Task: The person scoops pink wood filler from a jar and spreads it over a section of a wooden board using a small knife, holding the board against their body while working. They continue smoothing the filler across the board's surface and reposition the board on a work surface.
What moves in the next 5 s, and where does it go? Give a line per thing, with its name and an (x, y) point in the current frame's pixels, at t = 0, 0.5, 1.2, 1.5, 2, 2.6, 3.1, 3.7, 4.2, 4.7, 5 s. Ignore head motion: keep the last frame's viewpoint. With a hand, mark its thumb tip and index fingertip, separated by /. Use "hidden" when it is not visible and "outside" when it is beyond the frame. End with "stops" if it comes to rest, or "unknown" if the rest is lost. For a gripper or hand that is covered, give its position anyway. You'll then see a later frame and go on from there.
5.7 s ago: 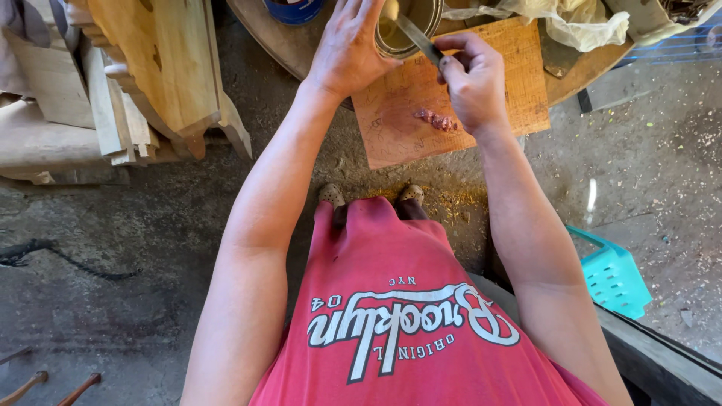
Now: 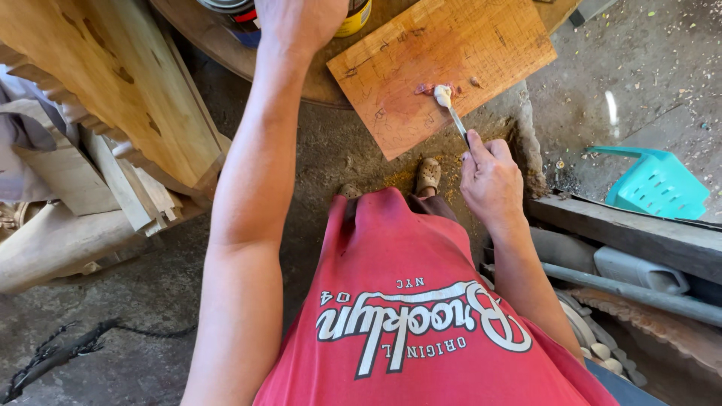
stained wooden mixing board: (441, 63) (441, 63) (441, 63) (441, 63) (428, 72) (315, 295) outside outside outside outside outside
small metal knife: (458, 123) (466, 120) (460, 126) (457, 116) (477, 117) (379, 251) outside outside outside outside outside
right hand: (466, 155)/(468, 134) (474, 151)/(476, 131) (468, 157)/(472, 133) (478, 147)/(471, 130) (499, 133)/(482, 117) (407, 254)/(392, 244) outside outside outside outside outside

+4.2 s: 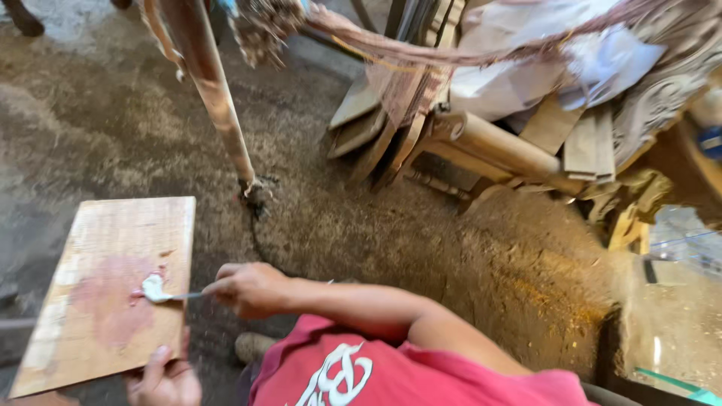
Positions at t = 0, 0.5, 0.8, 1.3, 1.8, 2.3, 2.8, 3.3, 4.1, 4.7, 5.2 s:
stained wooden mixing board: (115, 288) outside outside outside outside outside outside outside outside outside outside
small metal knife: (187, 295) (104, 192) (32, 141) outside outside outside outside outside outside outside outside
left hand: (170, 352)/(130, 330) (96, 240)/(68, 224) (26, 175)/outside outside outside outside outside outside outside outside outside
right hand: (221, 303)/(209, 297) (140, 196)/(124, 188) (56, 141)/(49, 134) outside outside outside outside outside outside outside outside

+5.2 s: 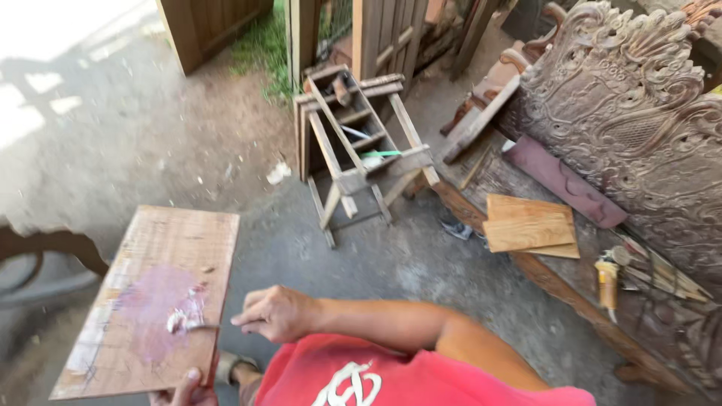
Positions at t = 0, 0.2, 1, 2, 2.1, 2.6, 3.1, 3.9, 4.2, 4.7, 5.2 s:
stained wooden mixing board: (156, 300) (108, 268) (32, 184) outside outside outside outside outside outside outside outside
small metal knife: (219, 326) (157, 295) (79, 221) (15, 205) (15, 208) outside (32, 200) (18, 186) (37, 188) (19, 204) (15, 196)
left hand: (190, 352)/(155, 332) (129, 354)/(103, 332) (44, 265)/(19, 235) outside outside outside outside outside outside outside outside
right hand: (247, 327)/(237, 321) (180, 303)/(174, 296) (104, 231)/(98, 223) (34, 220)/(34, 208) (41, 222)/(38, 211) (31, 216)/(27, 203) (50, 219)/(47, 208) (30, 210)/(30, 200) (48, 213)/(49, 201) (37, 216)/(32, 210) (44, 207)/(36, 193)

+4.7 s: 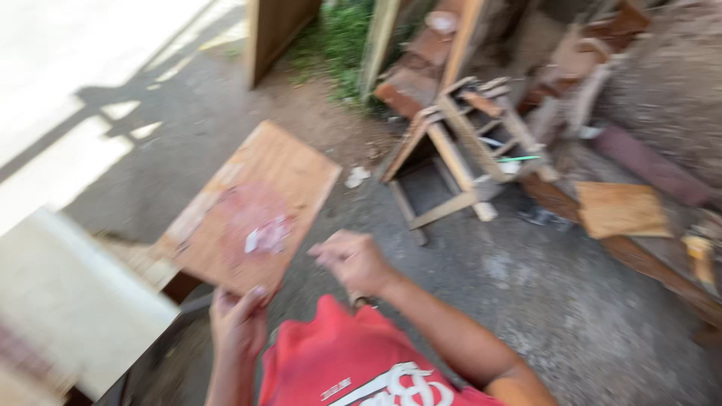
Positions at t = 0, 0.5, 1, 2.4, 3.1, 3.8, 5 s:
stained wooden mixing board: (248, 212) (259, 208) (259, 222) (262, 221) (259, 219) (263, 224) (258, 214)
small metal knife: (302, 251) (296, 245) (294, 246) (317, 253) (307, 270) (323, 248) (318, 241)
left hand: (263, 289)/(243, 260) (273, 286)/(255, 261) (270, 296)/(252, 272) (270, 301)/(253, 276) (270, 300)/(251, 272) (272, 302)/(254, 276) (271, 296)/(252, 271)
right hand: (321, 261)/(313, 256) (325, 252)/(315, 240) (325, 258)/(315, 247) (335, 270)/(329, 259) (330, 277)/(322, 264) (335, 271)/(329, 264) (333, 262)/(325, 251)

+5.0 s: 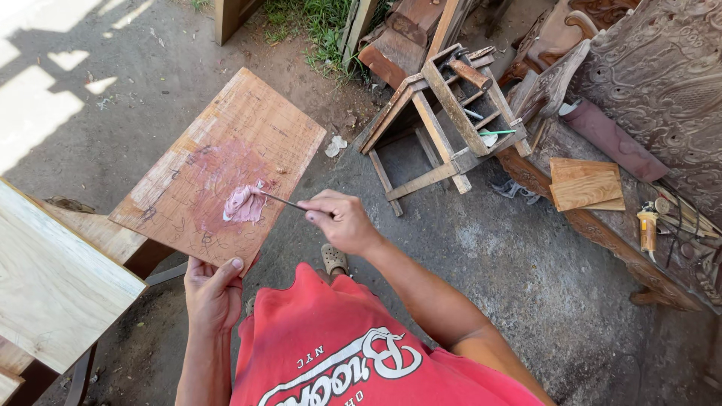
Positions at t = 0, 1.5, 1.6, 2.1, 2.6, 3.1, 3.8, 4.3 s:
stained wooden mixing board: (221, 171) (223, 176) (224, 177) (223, 173) (217, 177) (222, 185) (226, 187) (225, 181)
small metal knife: (287, 202) (286, 206) (274, 228) (277, 210) (288, 194) (275, 229) (292, 217) (276, 234)
right hand: (303, 224)/(295, 212) (304, 223)/(296, 209) (301, 233)/(292, 220) (302, 223)/(293, 209) (300, 222)/(294, 215) (299, 234)/(291, 224) stops

